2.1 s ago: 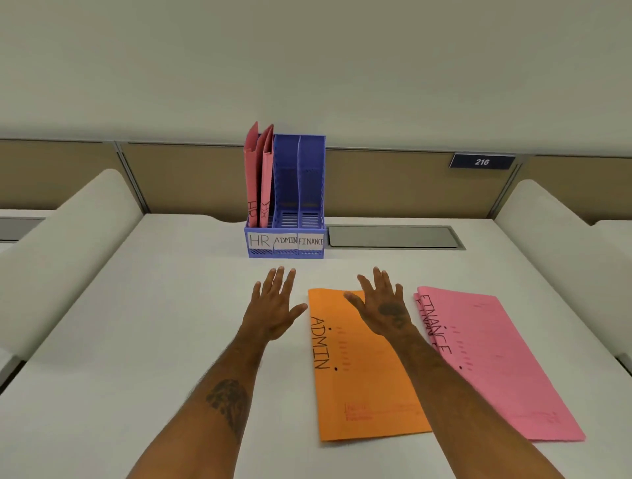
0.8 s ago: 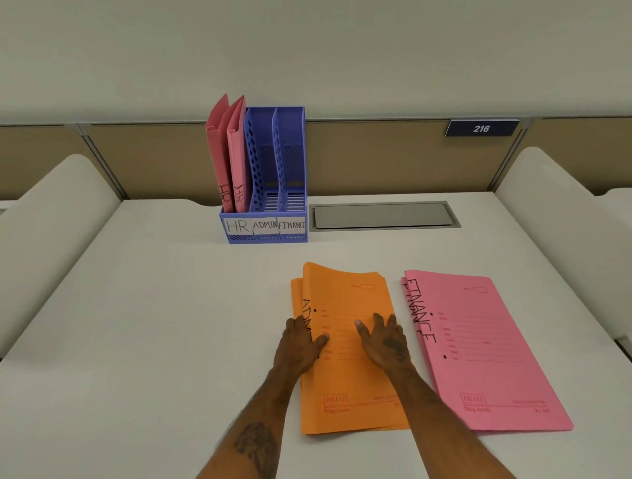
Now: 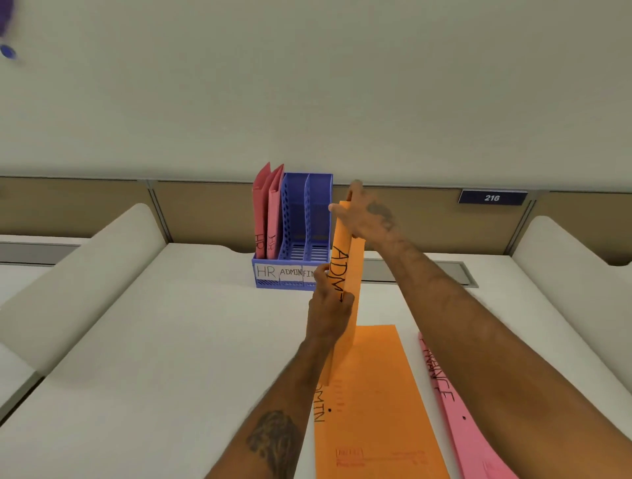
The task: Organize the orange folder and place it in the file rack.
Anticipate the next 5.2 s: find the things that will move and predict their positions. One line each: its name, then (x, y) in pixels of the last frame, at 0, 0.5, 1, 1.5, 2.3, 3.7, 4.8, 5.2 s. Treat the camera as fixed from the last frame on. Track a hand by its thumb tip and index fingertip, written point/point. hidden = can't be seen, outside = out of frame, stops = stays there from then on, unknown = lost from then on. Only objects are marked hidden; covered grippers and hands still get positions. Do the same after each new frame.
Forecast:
orange ADMIN folder: (346, 281) (301, 243) (280, 186) (280, 192) (278, 221) (282, 213) stops
orange ADMIN folder: (375, 405) (375, 405) (375, 405) (375, 405) (375, 405) (375, 405) (369, 381) (370, 375)
left hand: (346, 295)/(332, 269) (304, 244)/(290, 218) (267, 220)/(272, 180) (261, 218)/(270, 182) (252, 218)/(258, 184) (288, 274)/(282, 237) (339, 386)/(309, 362) (341, 382)/(316, 373)
right hand: (331, 203)/(349, 197) (294, 163)/(306, 167) (280, 133)/(289, 142) (276, 149)/(283, 156) (270, 184)/(278, 192) (310, 254)/(331, 235) (380, 377)/(401, 368) (379, 367)/(399, 369)

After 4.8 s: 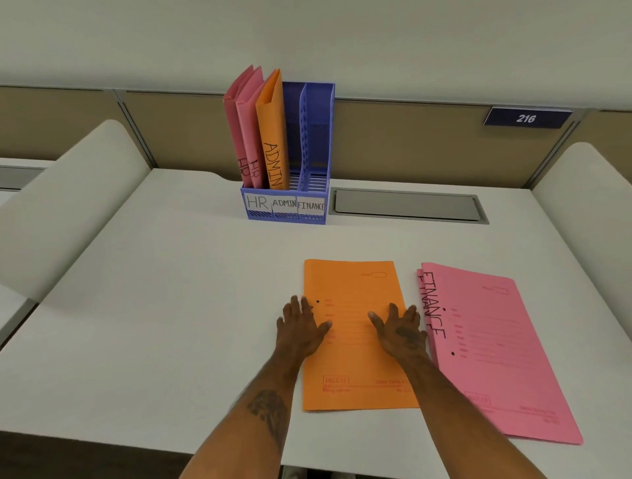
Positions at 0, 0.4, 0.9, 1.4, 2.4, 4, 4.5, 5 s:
orange ADMIN folder: (355, 331) (355, 331) (360, 314) (365, 251) (303, 160) hidden (287, 140) (285, 134)
left hand: (330, 321)/(301, 297) (333, 317)/(308, 307) (340, 290)/(326, 270) (345, 246)/(333, 227) (263, 149)/(255, 143) (247, 147)/(255, 94) (243, 146)/(247, 90) (241, 178)/(225, 127)
right hand: (372, 314)/(396, 305) (372, 304)/(393, 305) (368, 281)/(392, 284) (344, 150)/(365, 143) (293, 26)/(301, 43) unknown

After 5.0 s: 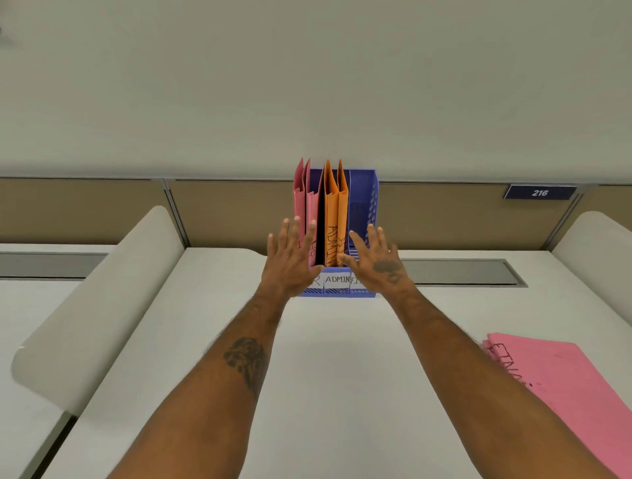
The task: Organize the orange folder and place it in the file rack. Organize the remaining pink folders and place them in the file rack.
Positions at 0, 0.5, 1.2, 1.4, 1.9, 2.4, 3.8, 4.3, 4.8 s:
pink FINANCE folder: (573, 400) (573, 400) (573, 400) (573, 400) (560, 428) (572, 427) (391, 277) (383, 235) (381, 229)
left hand: (323, 265)/(310, 219) (367, 314)/(351, 268) (512, 385)/(482, 343) (532, 397)/(497, 357) (555, 409)/(514, 399) (581, 400)/(545, 386) (384, 302)/(369, 288) (391, 269)/(376, 258) (362, 208)/(344, 201)
right hand: (341, 255)/(355, 231) (388, 313)/(400, 285) (552, 388)/(553, 363) (569, 399)/(573, 377) (600, 417)/(623, 408) (622, 406)/outside (378, 191)/(404, 199) unknown

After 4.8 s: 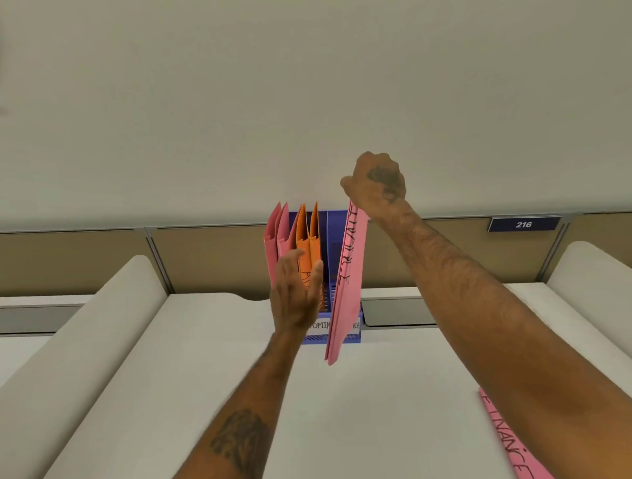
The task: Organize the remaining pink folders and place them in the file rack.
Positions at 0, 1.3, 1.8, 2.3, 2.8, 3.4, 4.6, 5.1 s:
pink FINANCE folder: (348, 277) (333, 262) (330, 265) (335, 259) stops
pink FINANCE folder: (513, 444) (513, 444) (513, 444) (513, 444) (513, 444) (513, 444) outside outside
left hand: (319, 260)/(305, 251) (300, 269)/(299, 233) (298, 268)/(298, 229) (299, 292)/(287, 245) (311, 335)/(296, 291) (402, 389)/(381, 343) outside/(519, 478) (550, 470)/(507, 451)
right hand: (351, 172)/(361, 177) (322, 219)/(328, 212) (322, 223)/(328, 230) (342, 256)/(349, 250) (342, 331)/(356, 300) (442, 393)/(450, 364) (611, 465)/outside (579, 444)/(604, 447)

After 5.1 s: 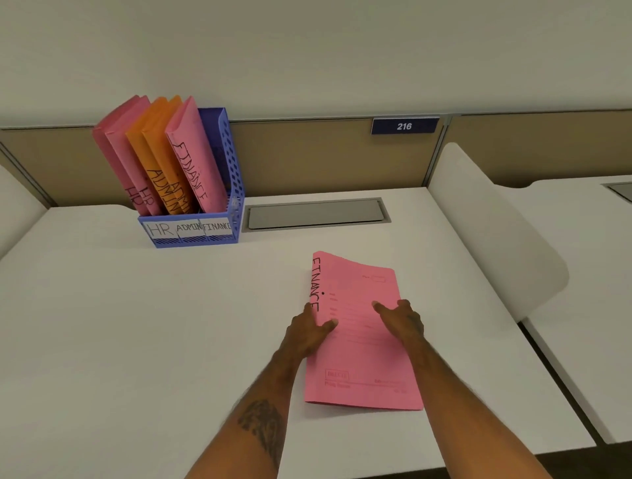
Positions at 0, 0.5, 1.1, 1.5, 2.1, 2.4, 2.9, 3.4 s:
pink FINANCE folder: (359, 331) (294, 284) (212, 220) (201, 204) (203, 165) (208, 144) (213, 149) (217, 163)
left hand: (339, 319)/(320, 311) (261, 283)/(247, 263) (153, 258)/(140, 241) (148, 257)/(121, 238) (143, 202)/(116, 148) (137, 179)/(118, 123) (144, 172)/(136, 120) (148, 172)/(135, 121)
right hand: (375, 302)/(401, 304) (288, 272)/(313, 262) (116, 133)/(152, 129) (110, 132)/(132, 138) (104, 54)/(129, 62) (127, 53)/(147, 65) (145, 79)/(161, 90) (152, 105)/(170, 108)

